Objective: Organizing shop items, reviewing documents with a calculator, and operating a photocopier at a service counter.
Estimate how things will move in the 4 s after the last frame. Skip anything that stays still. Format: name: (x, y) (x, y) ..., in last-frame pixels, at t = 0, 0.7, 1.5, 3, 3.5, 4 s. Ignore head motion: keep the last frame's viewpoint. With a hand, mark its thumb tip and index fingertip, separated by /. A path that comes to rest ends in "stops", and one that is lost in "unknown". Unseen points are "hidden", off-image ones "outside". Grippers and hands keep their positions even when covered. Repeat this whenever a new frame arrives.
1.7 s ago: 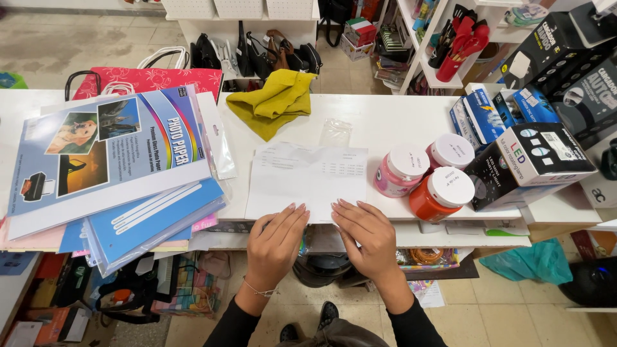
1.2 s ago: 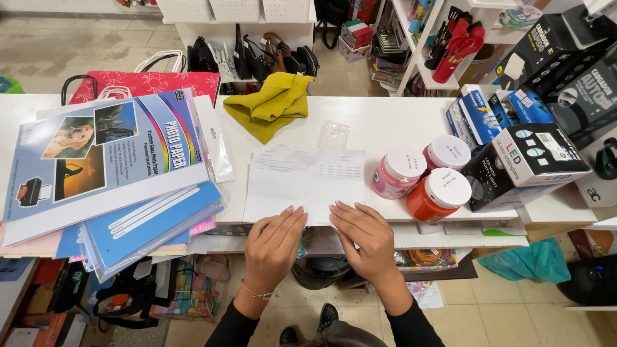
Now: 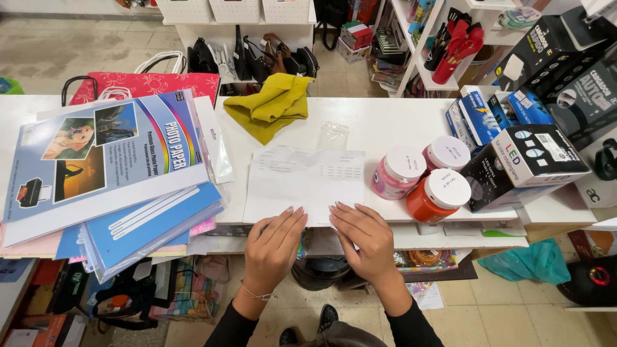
orange jar with white lid: (438, 196) (438, 196) (438, 196) (407, 248) (402, 249) (397, 246)
left hand: (299, 223)/(307, 216) (296, 222)/(307, 216) (374, 225)/(377, 212) (380, 219)/(415, 223) (373, 220)/(408, 222) (368, 220)/(399, 219)
right hand: (337, 226)/(328, 220) (337, 226)/(329, 218) (424, 210)/(482, 198) (384, 266)/(429, 250) (384, 269)/(431, 263) (380, 271)/(431, 264)

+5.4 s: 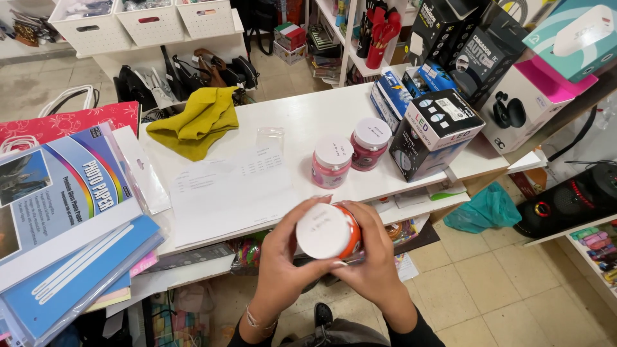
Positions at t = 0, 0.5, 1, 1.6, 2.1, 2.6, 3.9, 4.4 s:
orange jar with white lid: (330, 231) (341, 232) (337, 215) (332, 205) (335, 205) (366, 186) (376, 172) (376, 172)
left hand: (343, 260)/(319, 198) (362, 259)/(329, 197) (360, 243)/(321, 186) (342, 228)/(312, 187) (344, 226)/(315, 187) (356, 230)/(350, 192) (370, 246)/(376, 216) (358, 284)/(380, 267)
right hand: (321, 260)/(344, 206) (338, 236)/(357, 209) (320, 239)/(358, 198) (331, 227)/(352, 187) (338, 228)/(353, 186) (352, 208)/(388, 174) (375, 223)/(397, 192) (384, 288)/(383, 265)

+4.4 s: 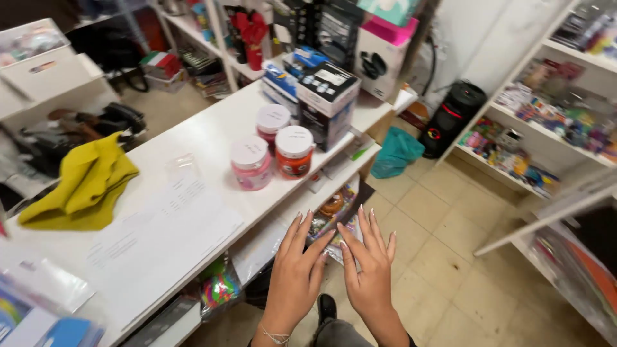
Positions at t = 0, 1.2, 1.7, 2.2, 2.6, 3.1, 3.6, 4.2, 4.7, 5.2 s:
left hand: (322, 254)/(333, 229) outside outside outside outside (552, 23)/(549, 4) (581, 109)/(583, 94) (543, 240)/(544, 243) outside outside
right hand: (344, 245)/(335, 227) outside outside outside outside (549, 21)/(536, 7) (583, 107)/(564, 97) (541, 240)/(525, 243) outside outside

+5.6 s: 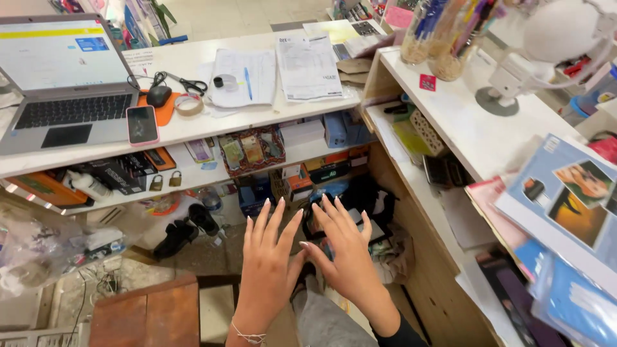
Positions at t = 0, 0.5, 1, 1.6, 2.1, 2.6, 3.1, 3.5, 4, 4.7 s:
printed Rex invoice sheet: (308, 67) (308, 67) (308, 67) (311, 65) (269, 61) (258, 63) (262, 65) (256, 59) (256, 70) (258, 83)
left hand: (305, 248)/(301, 213) (286, 104)/(285, 79) (288, 72)/(285, 59) (284, 57)/(287, 51) (250, 47)/(246, 46) (234, 47)/(232, 46) (234, 46)/(236, 38) (229, 42)/(232, 34) (241, 57)/(237, 39) (270, 83)/(269, 64)
right hand: (306, 243)/(311, 208) (287, 102)/(292, 77) (286, 65)/(296, 52) (281, 71)/(289, 57) (284, 66)/(298, 57) (276, 71)/(288, 62) (280, 56)/(293, 50) (284, 55)/(305, 47) (276, 62)/(291, 49) (284, 63)/(286, 51)

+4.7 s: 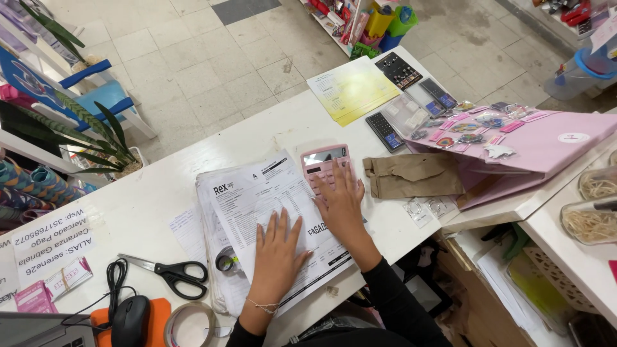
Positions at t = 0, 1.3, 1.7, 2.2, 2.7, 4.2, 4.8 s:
printed Rex invoice sheet: (280, 229) (296, 229) (298, 229) (292, 229) (290, 228) (280, 225) (280, 223)
pink calculator: (329, 174) (346, 190) (357, 194) (353, 197) (350, 201) stops
left hand: (311, 250)/(300, 218) (326, 239)/(313, 212) (324, 245)/(308, 216) (312, 246)/(299, 222) (298, 242)/(283, 221) (283, 235)/(263, 215) (214, 273)/(224, 246)
right hand: (316, 198)/(315, 178) (335, 227)/(356, 192) (332, 224)/(355, 187) (327, 225)/(350, 188) (317, 240)/(320, 223) (292, 251)/(288, 235) (273, 306)/(251, 248)

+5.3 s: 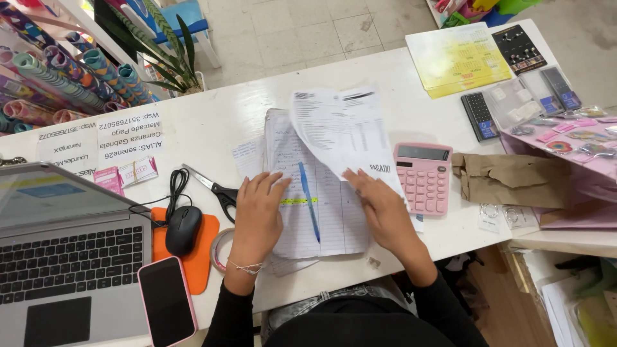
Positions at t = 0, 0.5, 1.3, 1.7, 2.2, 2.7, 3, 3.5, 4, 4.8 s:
printed Rex invoice sheet: (347, 140) (338, 161) (329, 175) stops
blue ballpoint pen: (309, 201) (321, 193) (340, 179) (359, 155) (346, 170) (356, 167) (364, 166) (372, 162) (384, 160) (367, 164)
roll of yellow price labels: (292, 201) (278, 206) (253, 215) stops
left hand: (271, 208)/(288, 180) (293, 204)/(282, 186) (316, 199)/(319, 190) (320, 206)/(313, 182) (321, 202)/(311, 177) (320, 201)/(310, 176) (322, 202)/(311, 176) (321, 203)/(311, 178) (323, 203)/(311, 178) (321, 205)/(299, 178)
right hand: (364, 196)/(346, 177) (360, 214)/(334, 203) (340, 171)/(320, 177) (342, 150)/(343, 150) (317, 162)/(318, 166) (328, 157)/(328, 162) (339, 154)/(338, 158) (345, 151)/(344, 156) (358, 147)/(357, 151) (354, 147)/(369, 140)

